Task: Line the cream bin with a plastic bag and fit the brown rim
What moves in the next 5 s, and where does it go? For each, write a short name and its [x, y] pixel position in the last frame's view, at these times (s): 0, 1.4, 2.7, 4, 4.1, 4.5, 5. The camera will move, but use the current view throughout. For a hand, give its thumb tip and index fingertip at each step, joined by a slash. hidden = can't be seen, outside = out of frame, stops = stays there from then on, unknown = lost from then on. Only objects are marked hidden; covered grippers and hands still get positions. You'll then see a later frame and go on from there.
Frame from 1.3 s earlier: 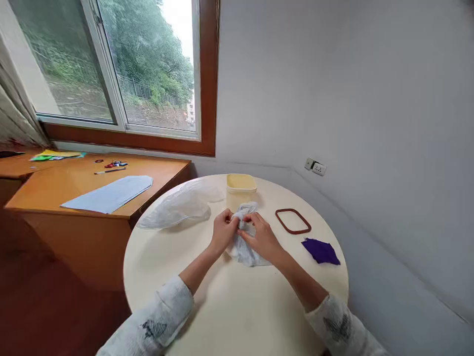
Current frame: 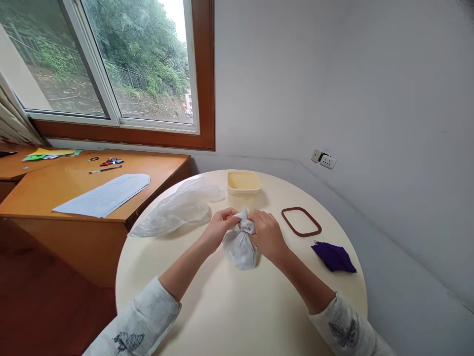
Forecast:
small knotted white plastic bag: [242, 243] [239, 239] [242, 245] [244, 243] [242, 242] [244, 245] [258, 238]
left hand: [243, 218]/[241, 220] [234, 213]/[232, 215] [243, 224]/[242, 223] [248, 229]/[243, 221] [244, 225]/[241, 220] [242, 224]/[239, 222] [248, 224]/[247, 222]
right hand: [250, 224]/[248, 225] [250, 234]/[245, 227] [249, 231]/[252, 234] [249, 231]/[251, 233] [248, 230]/[250, 231] [251, 216]/[244, 216] [260, 211]/[259, 214]

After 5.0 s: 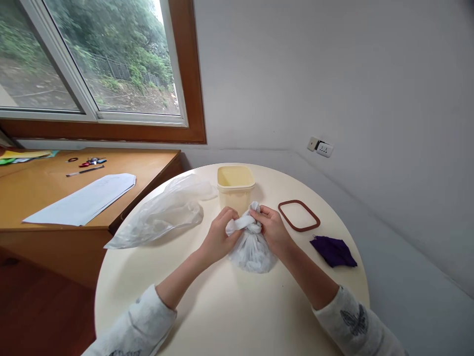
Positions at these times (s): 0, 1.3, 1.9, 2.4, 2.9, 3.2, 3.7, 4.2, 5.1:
small knotted white plastic bag: [252, 243] [272, 178] stops
large translucent plastic bag: [161, 214] [161, 214] [161, 214] [159, 241] [186, 238] [197, 239] [200, 240] [185, 278] [226, 185]
left hand: [240, 227]/[239, 226] [218, 223]/[222, 225] [173, 239]/[170, 203] [165, 210]/[171, 219] [149, 185]/[154, 192] [154, 189]/[153, 200] [158, 192]/[160, 201] [159, 255]/[161, 252] [199, 149]/[202, 155]
right hand: [253, 212]/[252, 215] [282, 172]/[286, 165] [278, 178]/[278, 171] [206, 247]/[211, 210] [220, 199]/[216, 202] [239, 189]/[234, 189] [240, 190]/[234, 188] [234, 260]/[227, 249] [264, 151]/[258, 149]

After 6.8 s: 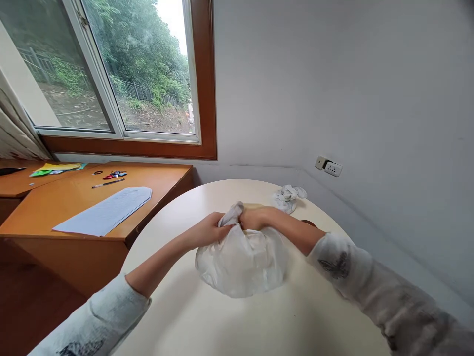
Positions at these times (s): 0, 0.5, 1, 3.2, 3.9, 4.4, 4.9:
large translucent plastic bag: [241, 255] [239, 239] [240, 243] [238, 258] [242, 257] [248, 259] [250, 254]
left hand: [237, 230]/[231, 236] [224, 199]/[227, 208] [218, 217]/[215, 213] [246, 265]/[244, 260] [251, 263]/[230, 267] [256, 252]/[247, 250] [254, 249]/[245, 258]
right hand: [245, 236]/[242, 234] [259, 193]/[259, 199] [271, 217]/[270, 217] unknown

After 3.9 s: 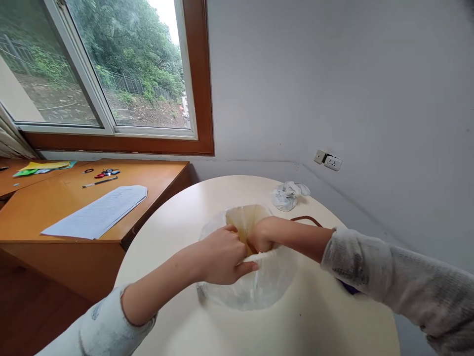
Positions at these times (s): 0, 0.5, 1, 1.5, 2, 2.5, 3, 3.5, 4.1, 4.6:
large translucent plastic bag: [248, 261] [254, 262] [255, 256] [261, 263] [257, 246] [252, 243] stops
brown square rim: [308, 230] [308, 230] [308, 230] [308, 230] [310, 231] [302, 215] [265, 197] [252, 207] [253, 210] [253, 212]
left hand: [258, 266]/[235, 271] [262, 255]/[252, 252] [260, 252]/[250, 260] [259, 272]/[245, 259] [261, 243]/[252, 242] [238, 230]/[241, 207] [237, 229]/[236, 205] [230, 210]/[232, 196] [233, 220]/[235, 200] [235, 221]/[235, 201]

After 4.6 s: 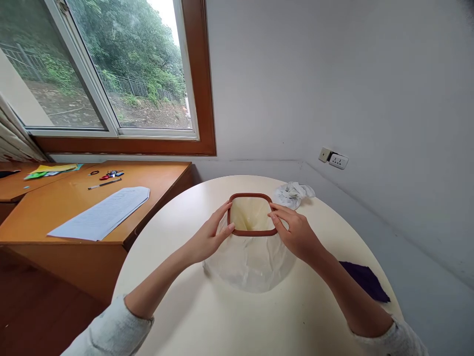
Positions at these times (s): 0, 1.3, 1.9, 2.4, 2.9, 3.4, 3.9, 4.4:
large translucent plastic bag: [250, 249] [250, 249] [250, 249] [257, 254] [302, 241] [313, 243] [313, 243] [308, 238]
cream plastic bin: [251, 232] [251, 232] [251, 232] [254, 234] [308, 228] [317, 232] [317, 232] [315, 227]
brown square rim: [252, 215] [253, 215] [253, 216] [253, 215] [310, 208] [320, 210] stops
left hand: [233, 224]/[234, 202] [242, 210]/[239, 193] [242, 211]/[239, 194] [246, 253]/[238, 219] unknown
right hand: [274, 216]/[267, 220] [265, 204]/[260, 194] [267, 202]/[262, 193] [296, 246]/[287, 224] [328, 237]/[319, 222] [274, 278]/[265, 247] [243, 296]/[238, 264] [320, 229]/[312, 217]

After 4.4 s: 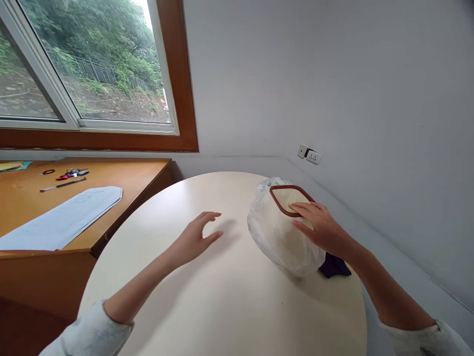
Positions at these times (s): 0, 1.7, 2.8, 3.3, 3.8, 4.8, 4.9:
large translucent plastic bag: [285, 229] [235, 254] [220, 191] [179, 149] [174, 174] [165, 213] [170, 217]
cream plastic bin: [291, 219] [237, 228] [237, 228] [237, 228] [230, 225] [230, 223] [234, 218]
brown square rim: [293, 201] [290, 228] [290, 224] stops
left hand: [221, 230]/[221, 216] [200, 238]/[198, 243] [234, 172]/[235, 160] [169, 164]/[170, 162] unknown
right hand: [295, 220]/[288, 210] [278, 229]/[277, 227] [242, 124]/[229, 127] [241, 215]/[227, 205] [241, 245]/[227, 229] [240, 233]/[227, 231] [242, 228]/[230, 228]

